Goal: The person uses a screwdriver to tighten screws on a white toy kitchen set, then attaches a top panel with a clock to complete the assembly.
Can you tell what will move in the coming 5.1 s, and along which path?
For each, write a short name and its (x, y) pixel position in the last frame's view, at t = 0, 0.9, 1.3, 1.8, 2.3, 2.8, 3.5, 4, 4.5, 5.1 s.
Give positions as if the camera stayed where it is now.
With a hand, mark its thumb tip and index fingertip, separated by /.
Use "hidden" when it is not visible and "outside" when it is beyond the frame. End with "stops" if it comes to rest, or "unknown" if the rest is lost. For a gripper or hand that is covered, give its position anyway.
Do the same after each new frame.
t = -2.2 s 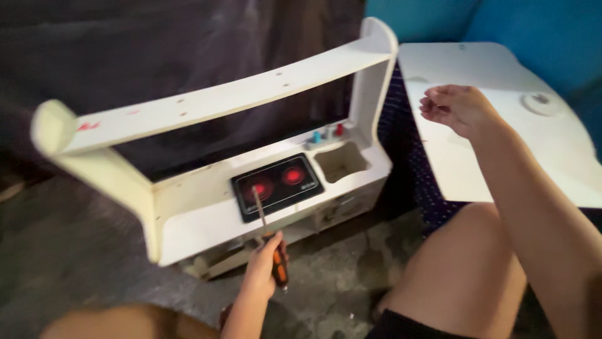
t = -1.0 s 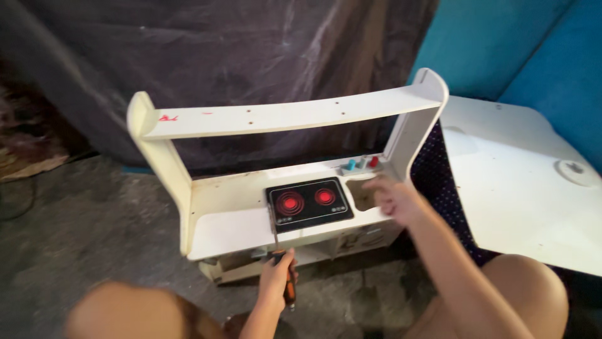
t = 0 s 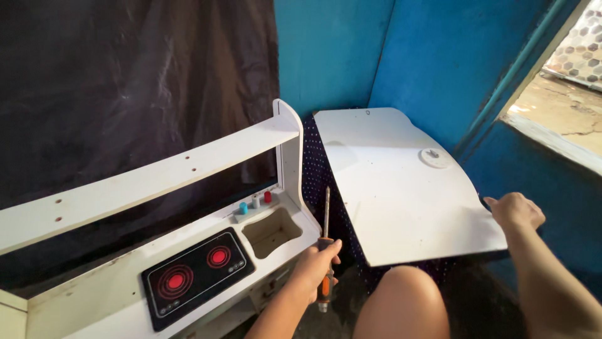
orange and black screwdriver: (325, 249) (307, 262) (191, 326) outside outside outside outside outside outside outside
white toy kitchen set: (183, 268) (183, 268) (183, 268) (188, 269) (194, 274) (191, 264) (188, 295) (186, 292) (179, 313) (198, 290)
left hand: (339, 243)/(337, 254) (319, 258)/(319, 267) (206, 319)/(194, 327) outside outside outside outside outside outside outside
right hand: (482, 196)/(507, 216) (475, 189)/(500, 203) (432, 185)/(443, 178) (263, 269)/(260, 250) (270, 279)/(264, 262) (258, 279)/(257, 257) (260, 290)/(258, 263) (257, 289)/(252, 261) (258, 288)/(247, 290) outside

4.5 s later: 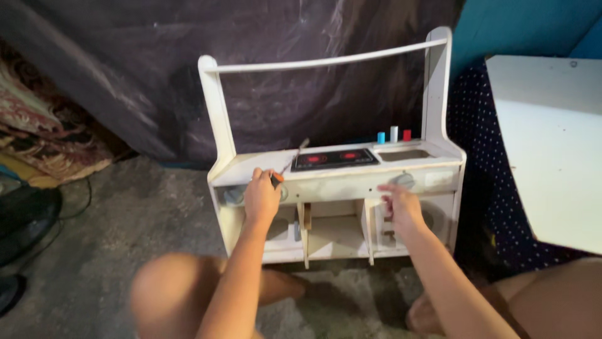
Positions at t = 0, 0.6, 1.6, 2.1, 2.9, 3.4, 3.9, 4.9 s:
orange and black screwdriver: (277, 179) (299, 226) stops
white toy kitchen set: (331, 167) (344, 169) stops
left hand: (278, 183)/(277, 176) (310, 222)/(299, 220) (305, 224)/(300, 221) stops
right hand: (391, 188)/(381, 187) (353, 237)/(349, 235) (321, 211)/(322, 207) (306, 204)/(305, 200) (304, 205)/(303, 199) (303, 204)/(303, 200) stops

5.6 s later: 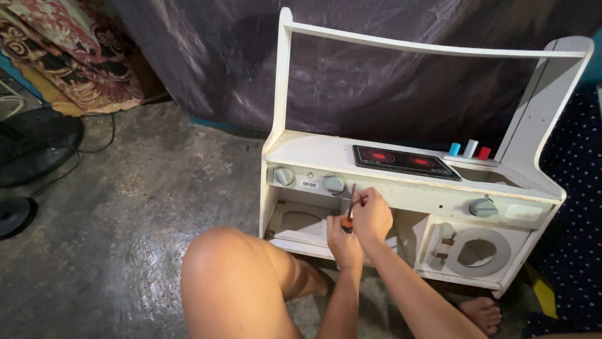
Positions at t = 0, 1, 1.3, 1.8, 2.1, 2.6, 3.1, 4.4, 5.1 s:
orange and black screwdriver: (347, 222) (346, 223) (347, 222) (347, 223) (346, 223) (345, 224) (345, 222) (408, 224) (408, 236)
small metal screw: hidden (362, 201) (360, 198) (356, 194) (355, 194) (355, 194) (357, 187) stops
left hand: (355, 221)/(349, 219) (355, 221)/(348, 219) (355, 219)/(349, 219) (355, 221)/(348, 220) (356, 222)/(349, 219) (355, 222)/(348, 220) (354, 219)/(348, 220) (422, 233)/(417, 220) (430, 240)/(396, 217)
right hand: (355, 194)/(360, 200) (362, 204)/(367, 208) (360, 201)/(363, 204) (357, 196)/(360, 200) (356, 196)/(358, 199) (356, 194)/(359, 198) (362, 210)/(367, 213) (433, 228)/(426, 224) (407, 247)/(404, 241)

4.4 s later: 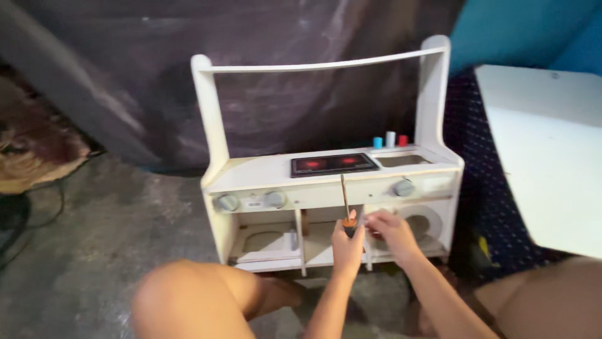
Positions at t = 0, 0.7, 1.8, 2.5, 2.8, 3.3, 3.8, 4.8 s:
orange and black screwdriver: (349, 223) (352, 234) (328, 235) (319, 213) (319, 215) (351, 241) (343, 229) (363, 224)
left hand: (361, 228)/(356, 218) (368, 233)/(341, 219) (343, 234)/(341, 237) (331, 203)/(326, 208) (330, 205)/(325, 208) (359, 243)/(356, 236) (353, 229)/(348, 218) (374, 231)/(367, 210)
right hand: (375, 221)/(369, 219) (357, 244)/(353, 239) (375, 235)/(373, 233) (370, 207)/(376, 212) (370, 207)/(377, 214) (400, 212)/(398, 210) (389, 201)/(387, 202) (378, 196)/(376, 194)

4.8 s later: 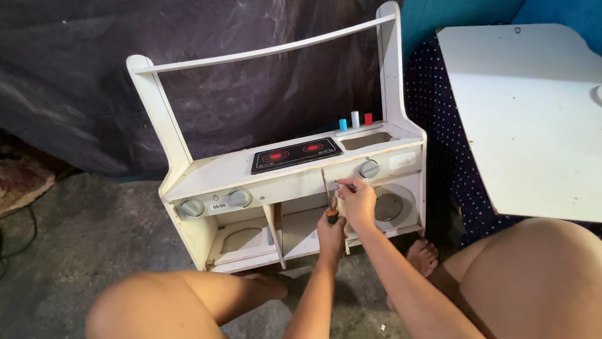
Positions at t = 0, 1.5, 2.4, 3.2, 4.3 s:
left hand: (344, 219)/(336, 199) (343, 212)/(342, 209) stops

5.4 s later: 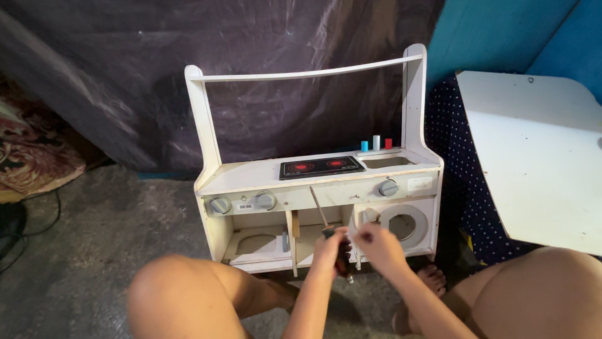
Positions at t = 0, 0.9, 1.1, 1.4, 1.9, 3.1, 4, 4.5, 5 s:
orange and black screwdriver: (331, 234) (391, 232) (391, 230) (391, 231) (389, 229) (386, 220) (384, 210) (384, 213) (385, 207)
left hand: (341, 231)/(345, 230) (344, 207)/(346, 208) (340, 205)/(344, 207) (340, 206)/(343, 206) (341, 204)/(342, 207) (342, 204)/(343, 207) (343, 205)/(344, 209) (344, 205)/(344, 210) (340, 206)/(339, 205)
right hand: (352, 241)/(359, 240) (396, 249)/(406, 233) (394, 246)/(405, 231) (394, 246)/(405, 230) (393, 246)/(403, 231) (390, 239)/(402, 227) (399, 231)/(399, 207) (393, 232)/(407, 215) (393, 219)/(408, 204)

